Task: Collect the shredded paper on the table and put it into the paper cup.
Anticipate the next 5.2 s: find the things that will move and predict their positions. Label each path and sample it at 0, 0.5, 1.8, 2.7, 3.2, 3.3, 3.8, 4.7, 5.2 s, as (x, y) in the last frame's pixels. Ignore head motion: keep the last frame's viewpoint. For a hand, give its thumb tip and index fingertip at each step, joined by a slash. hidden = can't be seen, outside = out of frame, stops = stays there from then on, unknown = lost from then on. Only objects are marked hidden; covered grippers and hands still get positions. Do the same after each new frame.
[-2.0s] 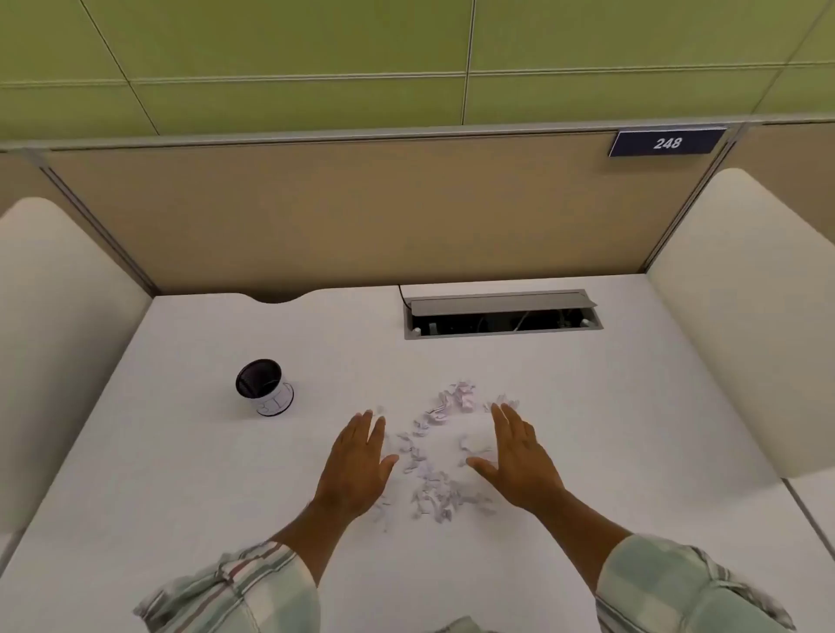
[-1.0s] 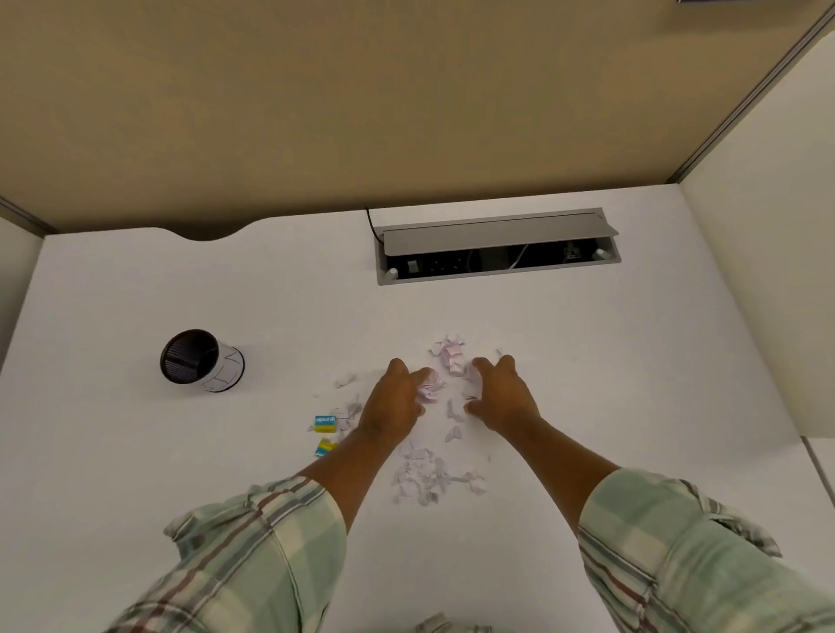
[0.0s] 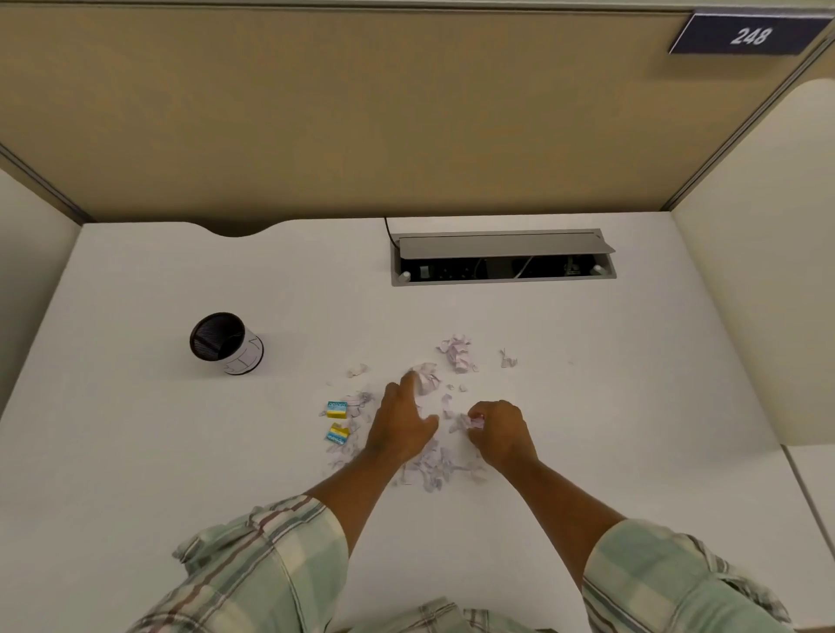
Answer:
shredded white paper: (441, 424) (450, 419) (214, 334) (244, 332) (239, 343) (418, 453) (418, 453) (391, 453) (403, 473)
left hand: (437, 415)/(414, 372) (421, 401)/(426, 382) (177, 349)/(175, 342) (209, 347)/(203, 323) (215, 360)/(202, 343) (249, 379)/(237, 359) (356, 442)/(303, 408) (380, 468)/(349, 451) (391, 483)/(379, 460)
right hand: (478, 432)/(470, 425) (482, 422)/(480, 418) (197, 332)/(207, 325) (268, 326)/(275, 323) (361, 367)/(362, 358) (399, 366)/(399, 355) (445, 363)/(459, 331) (417, 473)/(407, 449) (432, 482)/(417, 468)

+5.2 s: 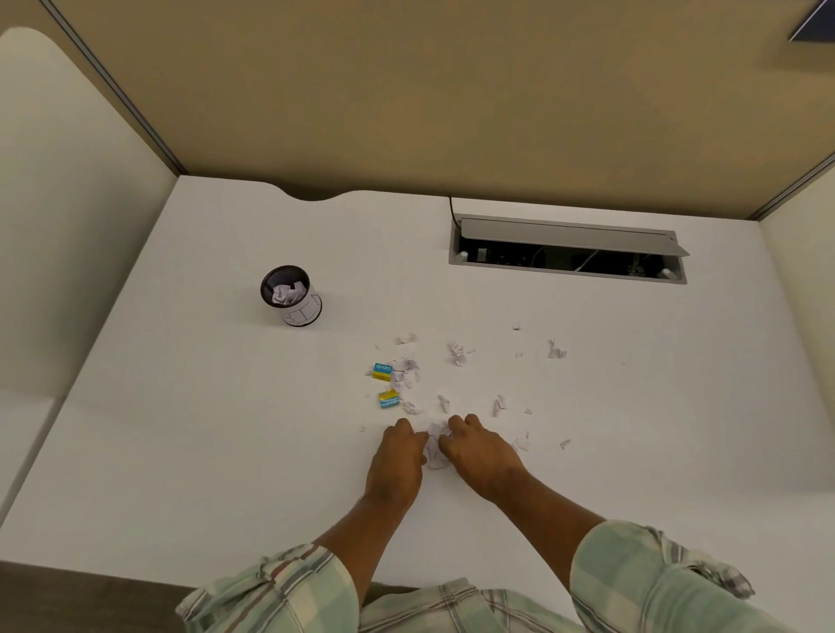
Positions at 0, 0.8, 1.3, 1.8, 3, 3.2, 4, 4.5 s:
shredded white paper: (436, 444) (413, 403) (293, 295) (290, 285) (303, 288) (461, 454) stops
left hand: (426, 448)/(416, 425) (363, 410)/(368, 409) (261, 305)/(265, 304) (257, 287)/(262, 288) (291, 289)/(282, 294) (314, 292)/(300, 299) (324, 290)/(311, 289) (427, 360)/(412, 326)
right hand: (465, 453)/(453, 438) (416, 414)/(418, 417) (293, 295)/(294, 296) (272, 286)/(273, 281) (411, 351)/(407, 346) (443, 376)/(441, 371) (509, 372)/(516, 359) (510, 329)/(538, 316)

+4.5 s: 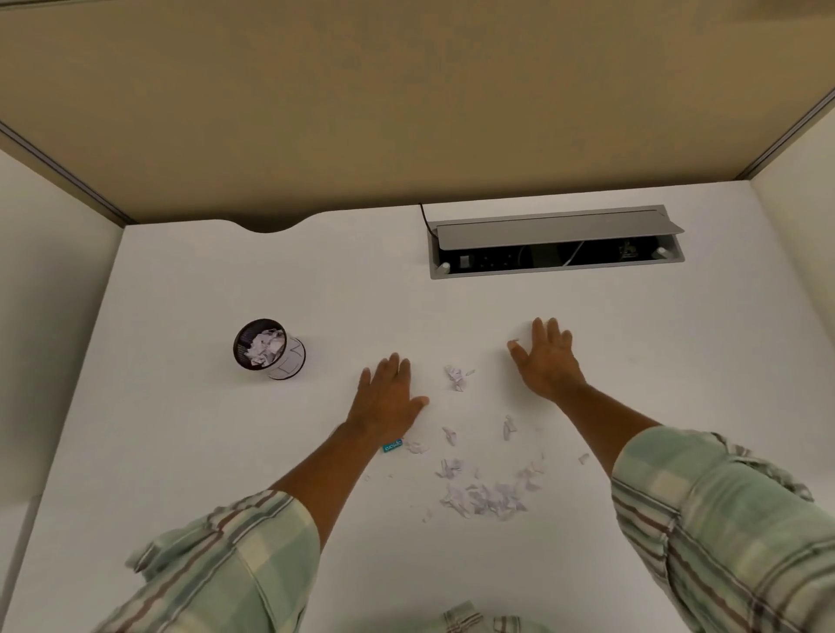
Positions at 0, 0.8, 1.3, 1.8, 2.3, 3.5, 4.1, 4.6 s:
shredded white paper: (480, 489) (457, 469) (473, 480) (462, 475) (458, 463) (368, 437) (247, 347) (240, 348)
left hand: (424, 395)/(402, 358) (474, 497)/(446, 441) (457, 526)/(419, 452) (455, 513)/(419, 451) (455, 490)/(442, 438) (359, 445)/(357, 451) (235, 358)/(247, 353) (231, 350)/(240, 341)
right hand: (508, 345)/(535, 323) (471, 479)/(462, 441) (523, 533)/(554, 433) (482, 503)/(499, 428) (450, 501)/(463, 433) (372, 442)/(370, 435) (264, 343)/(260, 351) (262, 346)/(261, 350)

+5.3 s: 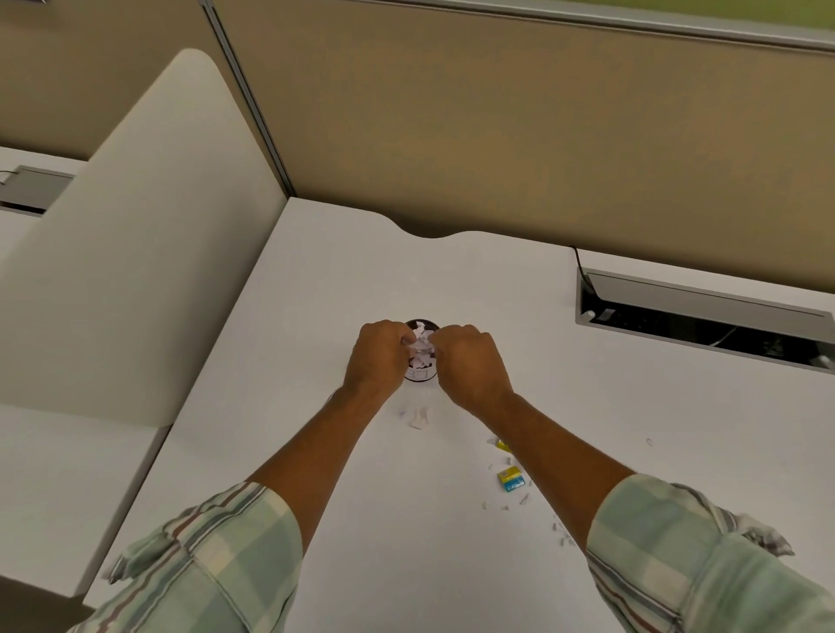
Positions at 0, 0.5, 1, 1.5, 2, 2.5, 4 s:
left hand: (404, 349)/(410, 340) (361, 366)/(373, 357) (400, 406)/(378, 383) (387, 423)/(371, 392) (374, 446)/(361, 405) (371, 442)/(351, 401) (410, 424)/(392, 389)
right hand: (450, 357)/(435, 348) (407, 381)/(408, 344) (426, 359)/(415, 354) (434, 409)/(444, 396) (404, 422)/(398, 407) (402, 409)/(396, 407) (503, 363)/(481, 356)

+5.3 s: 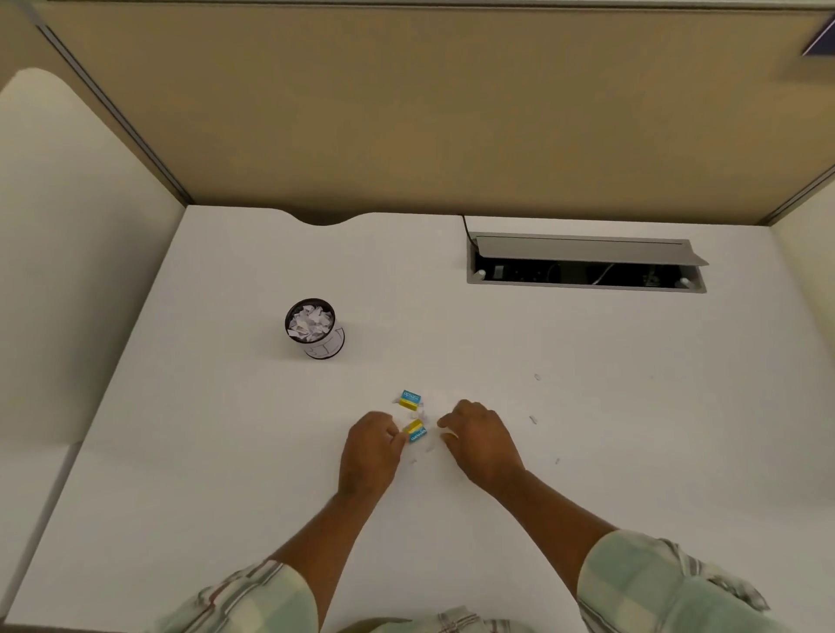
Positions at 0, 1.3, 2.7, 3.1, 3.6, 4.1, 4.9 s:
shredded white paper: (309, 322) (309, 322) (309, 322) (461, 457) (460, 460) (464, 463) (452, 458)
blue and yellow eraser: (415, 431) (410, 357) (405, 362) stops
blue and yellow eraser: (410, 399) (453, 363) stops
left hand: (403, 428)/(397, 426) (394, 354)/(401, 351) (422, 464)/(400, 432) (466, 480)/(454, 443) (457, 495)/(427, 438) (447, 476)/(428, 430) (449, 458)/(451, 459)
right hand: (443, 430)/(438, 419) (482, 362)/(469, 365) (572, 470)/(557, 466) (490, 478)/(477, 461) (501, 463)/(514, 424) (486, 483)/(503, 444) (466, 456)/(458, 457)

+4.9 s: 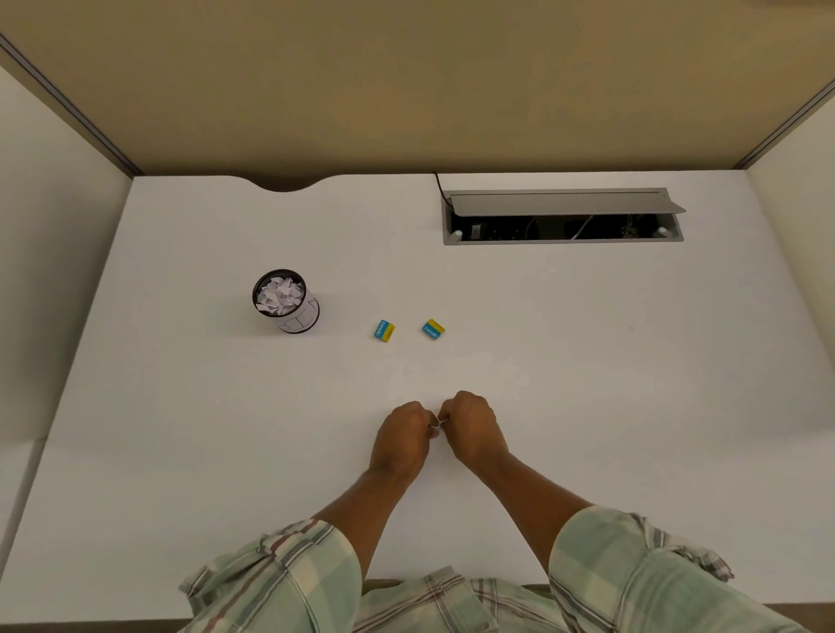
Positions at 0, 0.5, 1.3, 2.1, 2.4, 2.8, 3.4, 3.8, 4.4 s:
shredded white paper: (437, 423) (437, 399) (262, 287) (276, 292) stops
left hand: (434, 423)/(436, 424) (380, 415)/(382, 419) (242, 411)/(245, 420) (258, 290)/(264, 293) (257, 293)/(266, 303) (247, 290)/(247, 293) (266, 285)/(273, 288) (382, 383)/(378, 372) (434, 428)/(426, 408)
right hand: (452, 420)/(444, 421) (430, 399)/(434, 396) (285, 281)/(275, 290) (297, 284)/(296, 284) (284, 287)/(280, 285) (286, 279)/(278, 279) (329, 287)/(331, 284) (459, 372)/(457, 372) (449, 410)/(449, 403)

